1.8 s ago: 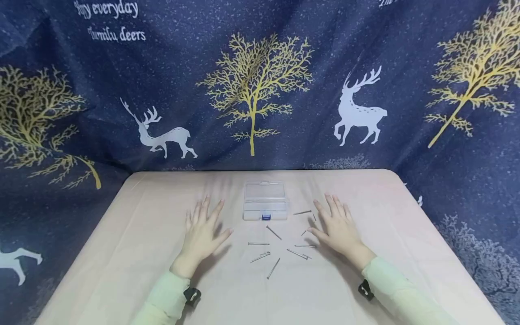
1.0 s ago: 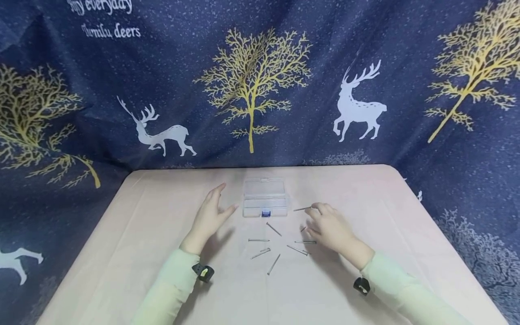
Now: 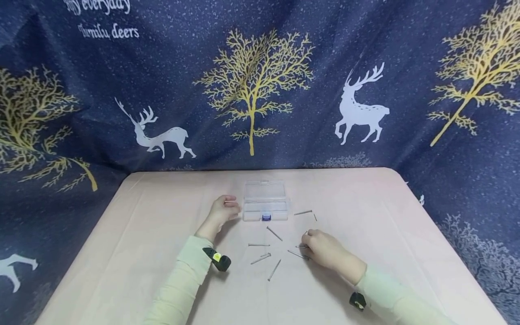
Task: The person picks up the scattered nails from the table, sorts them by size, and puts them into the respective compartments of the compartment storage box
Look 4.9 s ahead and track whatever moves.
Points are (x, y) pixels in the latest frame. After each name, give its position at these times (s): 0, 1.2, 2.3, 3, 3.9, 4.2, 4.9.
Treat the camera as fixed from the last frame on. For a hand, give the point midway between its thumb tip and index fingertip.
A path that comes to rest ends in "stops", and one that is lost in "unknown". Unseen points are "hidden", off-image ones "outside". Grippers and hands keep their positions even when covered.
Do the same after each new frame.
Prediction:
long steel nail: (302, 246) hidden (292, 224) (280, 207) (278, 207) hidden hidden
left hand: (236, 205) (242, 211) stops
right hand: (304, 249) (306, 255) (299, 227) (284, 207) (278, 208) (277, 213) (283, 217)

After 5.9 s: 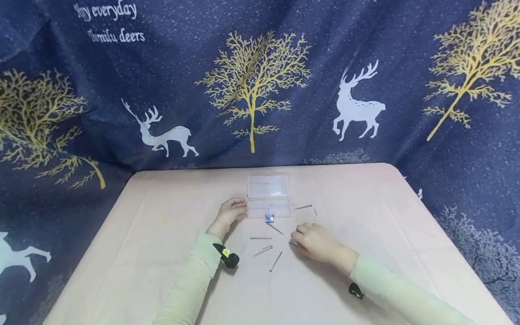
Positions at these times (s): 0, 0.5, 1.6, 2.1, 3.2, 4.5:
long steel nail: (297, 247) (296, 246) (296, 245) hidden (293, 226) (276, 197)
right hand: (294, 244) (301, 249) (298, 244) (298, 243) (299, 225) (279, 198)

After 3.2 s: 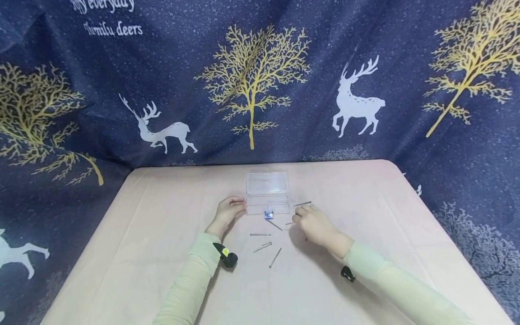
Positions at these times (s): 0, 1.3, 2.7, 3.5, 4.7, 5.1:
long steel nail: (292, 223) (276, 194) stops
right hand: (298, 221) (279, 195) (276, 213) (278, 231) (271, 229) (271, 229)

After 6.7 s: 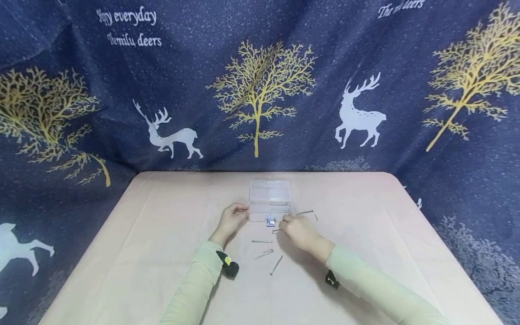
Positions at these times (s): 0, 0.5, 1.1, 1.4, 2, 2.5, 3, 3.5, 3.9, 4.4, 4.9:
long steel nail: (279, 230) (282, 212) (277, 202) (277, 204) stops
right hand: (283, 229) (285, 213) (279, 203) (281, 204) (282, 204) (280, 215) (280, 240) (280, 258) (279, 260) stops

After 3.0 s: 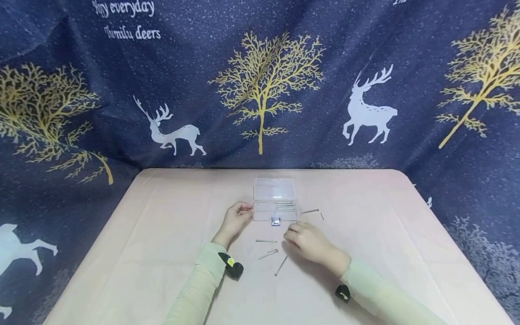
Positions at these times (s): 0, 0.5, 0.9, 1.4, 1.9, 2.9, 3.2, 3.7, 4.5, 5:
long steel nail: (281, 265) (281, 265) (281, 266) (281, 267) (280, 265) (279, 259) (280, 258) (282, 261) (285, 256) (284, 247)
right hand: (285, 241) (284, 260) (284, 261) (282, 261) (281, 262) (282, 261) (284, 260) (287, 261) (290, 254) (292, 247)

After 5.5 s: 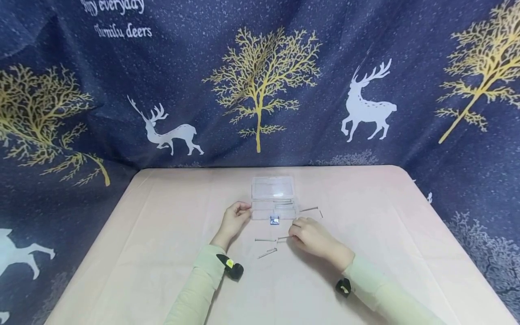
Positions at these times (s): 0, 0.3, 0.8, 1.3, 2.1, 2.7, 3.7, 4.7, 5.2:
long steel nail: (285, 237) (287, 229) (289, 214) (286, 204) stops
right hand: (291, 238) (293, 231) (295, 216) (293, 204) (286, 200) (292, 204) (300, 221) (270, 243) (271, 244)

